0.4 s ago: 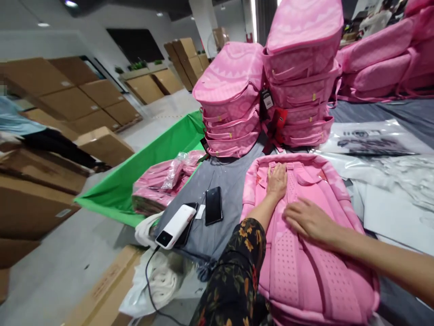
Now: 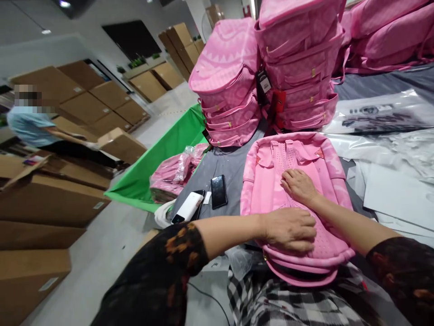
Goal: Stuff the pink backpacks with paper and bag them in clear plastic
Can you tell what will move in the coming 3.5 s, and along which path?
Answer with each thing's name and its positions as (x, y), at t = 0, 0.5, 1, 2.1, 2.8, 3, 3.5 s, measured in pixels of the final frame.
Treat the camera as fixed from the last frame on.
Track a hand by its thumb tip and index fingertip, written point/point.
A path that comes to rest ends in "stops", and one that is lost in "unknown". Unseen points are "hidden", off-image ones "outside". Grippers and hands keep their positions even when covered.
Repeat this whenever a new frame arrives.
pink backpack: (296, 201) (296, 199) (294, 210) (294, 206) (298, 200) stops
clear plastic bag: (380, 113) (380, 113) (380, 113) (380, 113) (384, 113) (383, 118) (347, 190)
left hand: (312, 251)/(302, 240) (299, 214)/(306, 204) (297, 215)/(301, 196) (305, 189)/(305, 174) (308, 189)/(303, 173) (310, 188)/(306, 172) (298, 210)/(298, 220)
right hand: (281, 180)/(282, 179) (294, 261)/(298, 259) (287, 250)/(289, 247) (330, 154)/(328, 157) (369, 115)/(373, 124) (364, 117)/(368, 130) (318, 216)/(322, 218)

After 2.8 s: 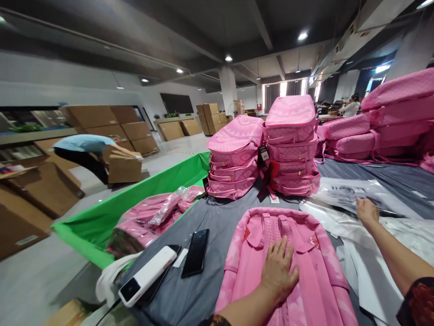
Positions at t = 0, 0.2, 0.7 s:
clear plastic bag: (356, 197) (352, 204) (331, 284)
left hand: (297, 268)/(293, 244) (300, 267)/(295, 244) (284, 299)/(284, 316)
right hand: (345, 196)/(349, 204) (337, 200)/(343, 212) (303, 311)/(311, 317)

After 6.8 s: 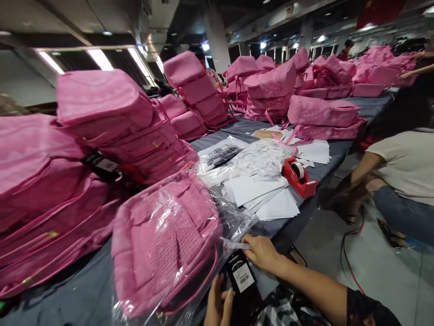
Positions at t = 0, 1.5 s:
right hand: (247, 252)/(243, 249) (278, 289)/(273, 291)

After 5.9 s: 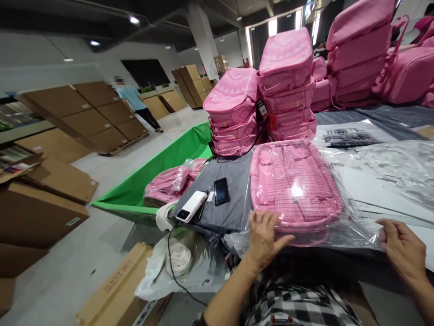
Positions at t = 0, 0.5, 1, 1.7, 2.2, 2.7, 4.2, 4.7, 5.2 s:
clear plastic bag: (302, 197) (302, 197) (302, 197) (291, 197) (292, 196) (299, 198) (300, 196) (290, 196) (290, 196)
left hand: (287, 233)/(276, 217) (291, 232)/(290, 232) (292, 228)/(290, 231) (297, 222)/(287, 226) (302, 223)/(287, 226) (302, 226)/(290, 226) (267, 214)/(266, 219) (270, 217)/(262, 217) (269, 216)/(264, 221)
right hand: (379, 221)/(376, 223) (382, 220)/(378, 224) (386, 222)/(381, 224) outside outside outside unknown

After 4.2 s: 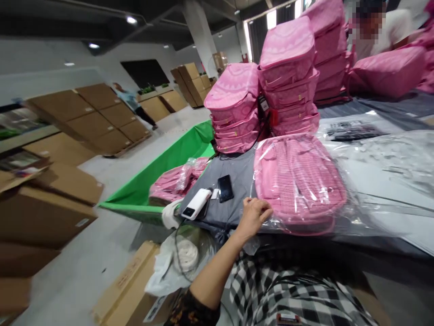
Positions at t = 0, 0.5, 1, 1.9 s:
clear plastic bag: (304, 190) (294, 191) (293, 191) (295, 184)

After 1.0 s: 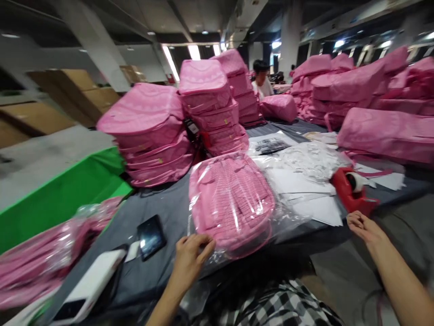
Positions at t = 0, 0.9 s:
right hand: (348, 204)/(362, 217) (225, 231)/(225, 231)

